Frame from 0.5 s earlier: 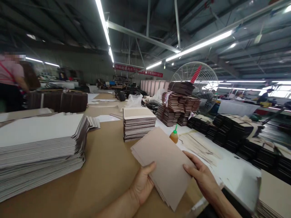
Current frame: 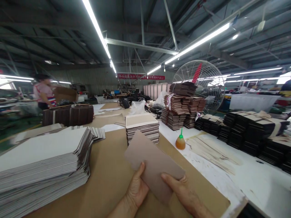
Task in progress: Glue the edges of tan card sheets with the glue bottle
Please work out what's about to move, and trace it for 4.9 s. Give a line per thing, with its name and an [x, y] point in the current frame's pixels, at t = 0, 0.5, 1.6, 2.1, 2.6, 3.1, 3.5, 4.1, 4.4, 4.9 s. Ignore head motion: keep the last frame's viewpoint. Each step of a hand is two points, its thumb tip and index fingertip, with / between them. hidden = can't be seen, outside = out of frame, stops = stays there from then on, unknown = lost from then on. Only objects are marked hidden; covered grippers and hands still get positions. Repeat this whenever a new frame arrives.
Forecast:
tan card sheet: [154, 165] [173, 174] [163, 169] [163, 164] [163, 168] [166, 170] [173, 170] [170, 165] stops
left hand: [146, 163]/[149, 160] [144, 162]/[139, 152] [155, 170]/[148, 158] [150, 162]/[150, 160] [149, 165]/[150, 168] [153, 167]/[152, 164] [156, 167]/[155, 159] [154, 165]/[152, 156] [153, 165]/[152, 157] [151, 163]/[152, 159]
right hand: [164, 174]/[161, 163] [190, 182]/[185, 172] [183, 173]/[190, 155] [175, 159]/[173, 154] [173, 157]/[171, 159] [176, 161]/[174, 160] [187, 164]/[184, 157] [192, 157]/[197, 159] [192, 156]/[196, 159] [190, 155]/[195, 160]

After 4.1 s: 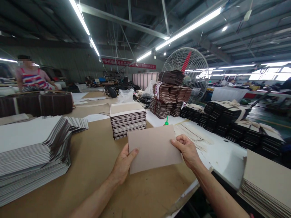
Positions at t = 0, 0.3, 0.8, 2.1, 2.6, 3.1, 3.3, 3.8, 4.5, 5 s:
tan card sheet: [154, 148] [154, 149] [154, 148] [156, 142] [166, 140] [178, 139] [177, 154] [171, 187] [156, 194] [154, 193]
tan card sheet: hidden hidden hidden [141, 160] [147, 161] [152, 160] [153, 176] outside hidden hidden
left hand: [138, 149]/[137, 142] [137, 149]/[137, 142] [135, 147]/[137, 144] [131, 146]/[133, 144] [134, 148]/[136, 147] [138, 153]/[138, 152] [139, 161]/[137, 158] [131, 192]/[130, 181] outside/[136, 196] outside/[126, 176]
right hand: [173, 140]/[178, 141] [173, 138]/[177, 141] [172, 138]/[176, 142] [174, 132]/[174, 134] [184, 133]/[184, 136] [197, 138]/[197, 141] [195, 146]/[195, 147] [185, 162]/[183, 157] [170, 170]/[168, 164] outside/[183, 171]

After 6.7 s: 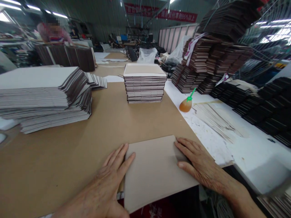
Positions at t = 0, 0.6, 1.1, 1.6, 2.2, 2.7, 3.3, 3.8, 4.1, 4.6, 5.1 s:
amber glue bottle with green nozzle: [186, 105] [186, 105] [186, 105] [185, 114] [181, 140] [165, 152] [155, 178] [152, 180] [149, 180] [145, 176] [141, 175]
left hand: outside/[133, 155] [126, 215]/[133, 156] [156, 194]/[165, 187] [160, 194]/[163, 186] [161, 207]/[162, 185] [164, 209]/[162, 186] [164, 207]/[162, 185] [163, 206]/[162, 186] [163, 206]/[162, 187] [163, 205]/[162, 186] [163, 204]/[162, 186]
right hand: [180, 163]/[175, 143] [198, 122]/[196, 112] [189, 105]/[192, 103] unknown

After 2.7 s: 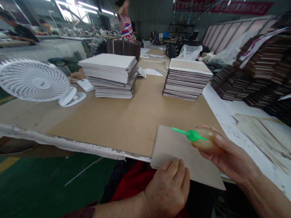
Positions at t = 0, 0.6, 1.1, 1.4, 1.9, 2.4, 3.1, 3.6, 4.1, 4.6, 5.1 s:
amber glue bottle with green nozzle: [205, 140] [191, 156] [190, 154] [186, 153] [182, 149] [180, 147] [180, 143] [181, 139] [178, 151] [182, 131] [183, 126]
right hand: [212, 134]/[202, 129] [187, 158]/[188, 142] [187, 155]/[187, 143] [181, 155]/[182, 143] [177, 149]/[178, 140] [176, 147]/[175, 138] [177, 142]/[175, 134] [177, 139]/[176, 132] [174, 152]/[172, 144] [179, 130]/[180, 125] [180, 125]/[181, 120]

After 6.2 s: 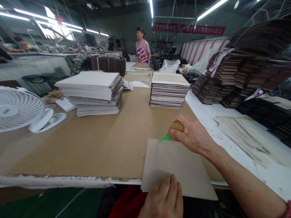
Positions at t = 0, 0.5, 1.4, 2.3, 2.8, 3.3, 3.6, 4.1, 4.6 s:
amber glue bottle with green nozzle: [175, 131] [194, 135] [220, 140] [221, 141] [231, 154] [254, 184] [269, 202] [251, 177] [232, 153]
left hand: [177, 194]/[180, 185] [177, 196]/[181, 187] [175, 197]/[181, 188] [175, 197]/[181, 188] [168, 197]/[181, 188] [164, 198]/[181, 188] [163, 198]/[180, 188] [166, 198]/[180, 188] [167, 197]/[180, 188]
right hand: [174, 129]/[175, 125] [193, 132]/[194, 129] [218, 137]/[220, 134] [219, 139]/[221, 136] [228, 152]/[229, 148] [248, 180]/[248, 173] [259, 194]/[257, 185] [243, 173]/[244, 169] [228, 150]/[230, 148]

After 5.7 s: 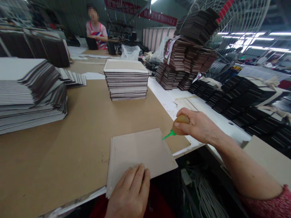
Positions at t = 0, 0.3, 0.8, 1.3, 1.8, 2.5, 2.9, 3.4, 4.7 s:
amber glue bottle with green nozzle: [181, 125] [175, 118] [175, 118] [179, 122] [188, 134] [169, 128] [162, 121] [187, 128] [201, 168]
left hand: [140, 185]/[149, 172] [142, 184]/[149, 172] [143, 185]/[149, 172] [141, 185]/[148, 172] [139, 186]/[149, 172] [145, 184]/[148, 170] [142, 180]/[147, 169] [143, 178]/[147, 167] [140, 178]/[147, 166]
right hand: [177, 124]/[179, 122] [172, 117]/[175, 115] [173, 117]/[175, 115] [176, 122]/[179, 119] [185, 134]/[186, 131] [164, 126]/[167, 120] [158, 118]/[161, 113] [186, 123]/[188, 120] [207, 160]/[197, 156]

